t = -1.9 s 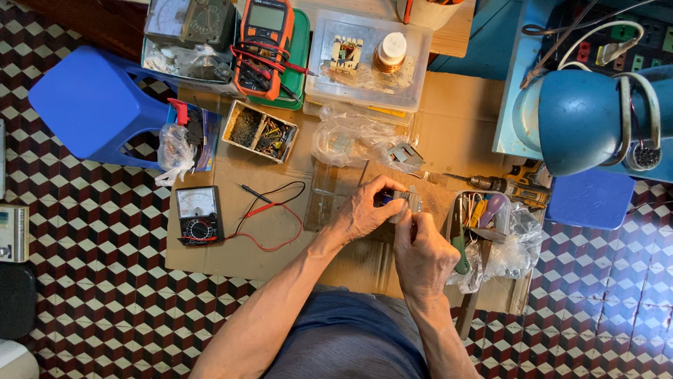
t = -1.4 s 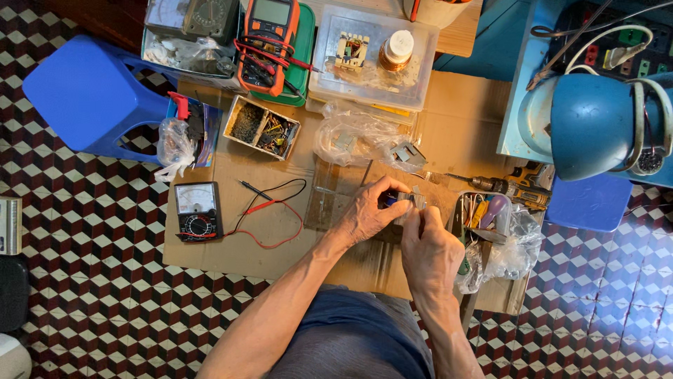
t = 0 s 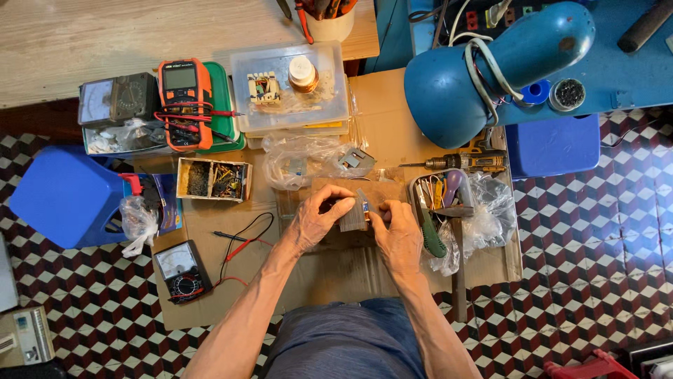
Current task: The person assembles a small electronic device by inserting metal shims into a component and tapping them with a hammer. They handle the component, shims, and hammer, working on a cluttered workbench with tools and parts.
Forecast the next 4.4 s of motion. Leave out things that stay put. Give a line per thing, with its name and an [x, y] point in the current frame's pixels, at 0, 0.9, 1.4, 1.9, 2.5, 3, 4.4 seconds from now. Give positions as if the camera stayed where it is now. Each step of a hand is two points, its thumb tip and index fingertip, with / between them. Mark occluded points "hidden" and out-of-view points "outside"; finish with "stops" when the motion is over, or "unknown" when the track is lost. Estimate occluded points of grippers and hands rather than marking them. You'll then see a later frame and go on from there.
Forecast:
small laminated transformer: [350, 214] [351, 212] [367, 215] [365, 217] [364, 216] [354, 217] [370, 212]
thin dark metal shim strip: [364, 199] [389, 198] [389, 210] [381, 215] [376, 209] hidden hidden
left hand: [350, 203]/[350, 198] [357, 235]/[350, 195] [369, 236]/[367, 195] [370, 238]/[366, 199] [376, 235]/[367, 197] [373, 234]/[364, 190] [367, 228]/[367, 191]
right hand: [373, 214]/[384, 208] [397, 219]/[397, 211] [396, 225]/[398, 210] [387, 232]/[390, 219] [377, 228]/[380, 230] [367, 202]/[372, 204] [382, 190]/[378, 183]

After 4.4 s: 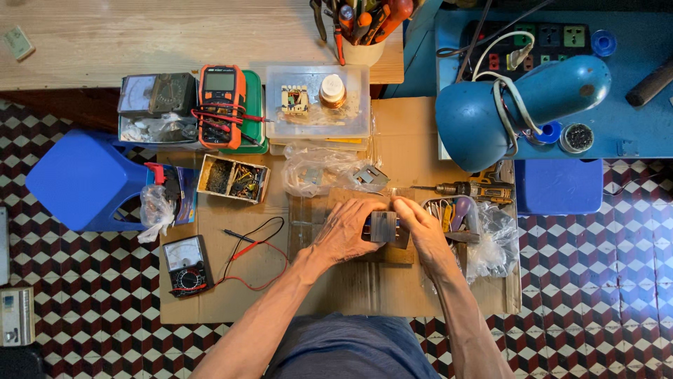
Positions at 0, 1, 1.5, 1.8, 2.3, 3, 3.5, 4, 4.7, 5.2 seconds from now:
small laminated transformer: [383, 226] [385, 232] [388, 230] [389, 229] [391, 220] [379, 225] [379, 238] [378, 232] [381, 224] [367, 220]
thin dark metal shim strip: hidden hidden hidden hidden hidden [407, 217] [407, 232] [414, 228] [411, 215] [413, 218]
left hand: [378, 242]/[382, 206] [383, 220]/[384, 217] [388, 220]/[388, 216] [389, 220]/[388, 212] [400, 243]/[386, 195] [374, 245]/[374, 208] [360, 246]/[387, 220] [385, 257]/[375, 209] [392, 239]/[360, 199] [378, 230]/[353, 204]
right hand: [397, 206]/[392, 200] [464, 264]/[473, 264] [458, 249]/[462, 250] [453, 230]/[456, 227] [410, 166]/[409, 152] [422, 217]/[423, 216] [420, 235]/[422, 234] [425, 237]/[428, 228] [425, 220]/[423, 213] [426, 227]/[426, 220]

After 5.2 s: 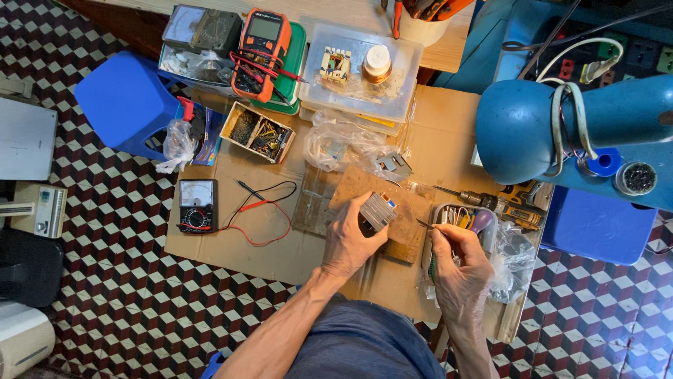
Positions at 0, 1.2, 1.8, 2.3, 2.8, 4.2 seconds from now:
small laminated transformer: [376, 213] [373, 205] [373, 205] [371, 201] stops
thin dark metal shim strip: [425, 223] [391, 222] [389, 223] [385, 212] [384, 213] [335, 173]
left hand: [385, 225]/[367, 192] [384, 225]/[362, 185] [382, 223]/[362, 187] [380, 221]/[360, 182] [377, 218]/[357, 180] [321, 177]/[320, 164]
right hand: [436, 236]/[439, 229] [398, 229]/[403, 219] [392, 229]/[396, 220] [383, 217]/[389, 213] stops

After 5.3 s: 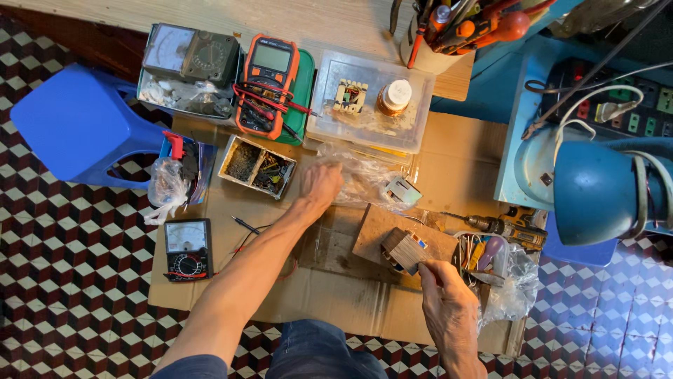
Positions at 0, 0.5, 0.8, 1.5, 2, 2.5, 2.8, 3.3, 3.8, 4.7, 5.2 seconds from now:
clear plastic bag of metal parts: [357, 177] [350, 175] [345, 182] [322, 203] [325, 263] [329, 283] [337, 281] [333, 270] [335, 281] [313, 302] [340, 303]
metal transformer cover bracket: [403, 192] [403, 192] [403, 192] [403, 192] [403, 192] [403, 192] [325, 206] [343, 281] [338, 272] [319, 332] hidden
left hand: [343, 169]/[342, 167] [330, 194]/[332, 194] [328, 203]/[313, 194] [307, 224]/[309, 227] [342, 307]/[347, 306] [300, 250]/[297, 260] [324, 209]/[311, 201] [299, 231]/[296, 225] [303, 274]/[305, 260] [261, 271]/[264, 261] [296, 328]/[296, 285]
right hand: [422, 272]/[426, 266] [423, 269]/[426, 263] [420, 270]/[424, 262] [442, 317]/[440, 305] [346, 296]/[346, 300] [361, 325]/[359, 313] [391, 355]/[394, 339] [348, 281]/[344, 271] [335, 273]/[335, 270] [316, 321]/[310, 319] [366, 304]/[400, 291]

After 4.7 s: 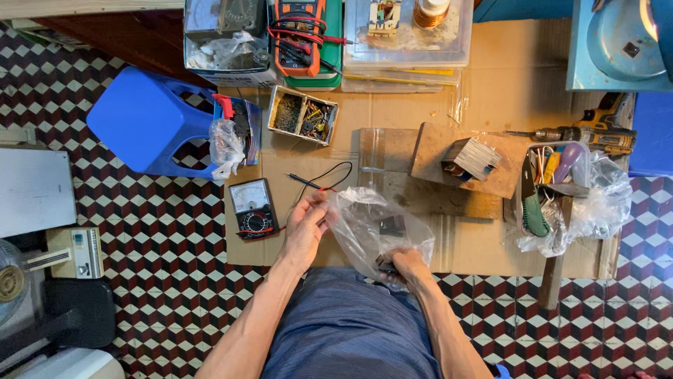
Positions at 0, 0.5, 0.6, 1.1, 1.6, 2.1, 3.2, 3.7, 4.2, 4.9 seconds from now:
clear plastic bag of metal parts: [379, 232] [407, 224] [408, 222] [393, 210] [393, 194] [390, 192] [382, 195] [395, 193] [382, 192] [381, 187]
metal transformer cover bracket: [389, 263] hidden hidden hidden [379, 190] stops
left hand: [324, 204]/[324, 195] [367, 250]/[359, 212] [368, 232]/[364, 217] [361, 179]/[363, 172] [359, 160]/[360, 159] [366, 158]/[368, 159] [359, 155]/[361, 152] [378, 151]/[377, 148] [359, 147]/[357, 144] [352, 141]/[350, 140]
right hand: [384, 252]/[378, 253] [435, 221]/[471, 203] [435, 218]/[470, 199] [396, 213]/[396, 195] [370, 194]/[374, 175] [398, 168]/[411, 171] [382, 181]/[389, 175] [404, 173]/[400, 171] [365, 158]/[371, 144] [374, 175]/[369, 178]

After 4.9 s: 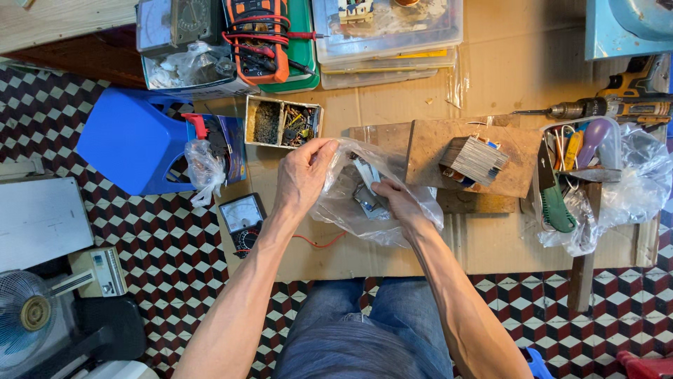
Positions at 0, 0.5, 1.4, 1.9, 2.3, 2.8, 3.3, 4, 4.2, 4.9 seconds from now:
clear plastic bag of metal parts: [373, 194] [377, 201] [381, 201] [374, 191] [381, 182] [379, 183] [374, 182] [367, 179] [368, 173] [366, 183]
bunch of E-shaped metal laminations: [367, 174] [502, 232] [509, 147] stops
left hand: [334, 145]/[333, 144] [336, 158]/[336, 155] [335, 157]/[335, 155] [333, 150]/[334, 146] [352, 133]/[353, 130] [347, 128]/[348, 125] [351, 127]/[352, 124] [335, 133]/[336, 130] [340, 132]/[343, 129] [316, 157]/[320, 151]
right hand: [366, 178]/[362, 181] [507, 260]/[504, 250] [478, 229]/[465, 219] [386, 167]/[378, 149] [390, 149]/[392, 131] [386, 163]/[390, 150] [380, 160]/[376, 158] [368, 153]/[372, 138] [375, 153]/[376, 139] [381, 178]/[386, 160]

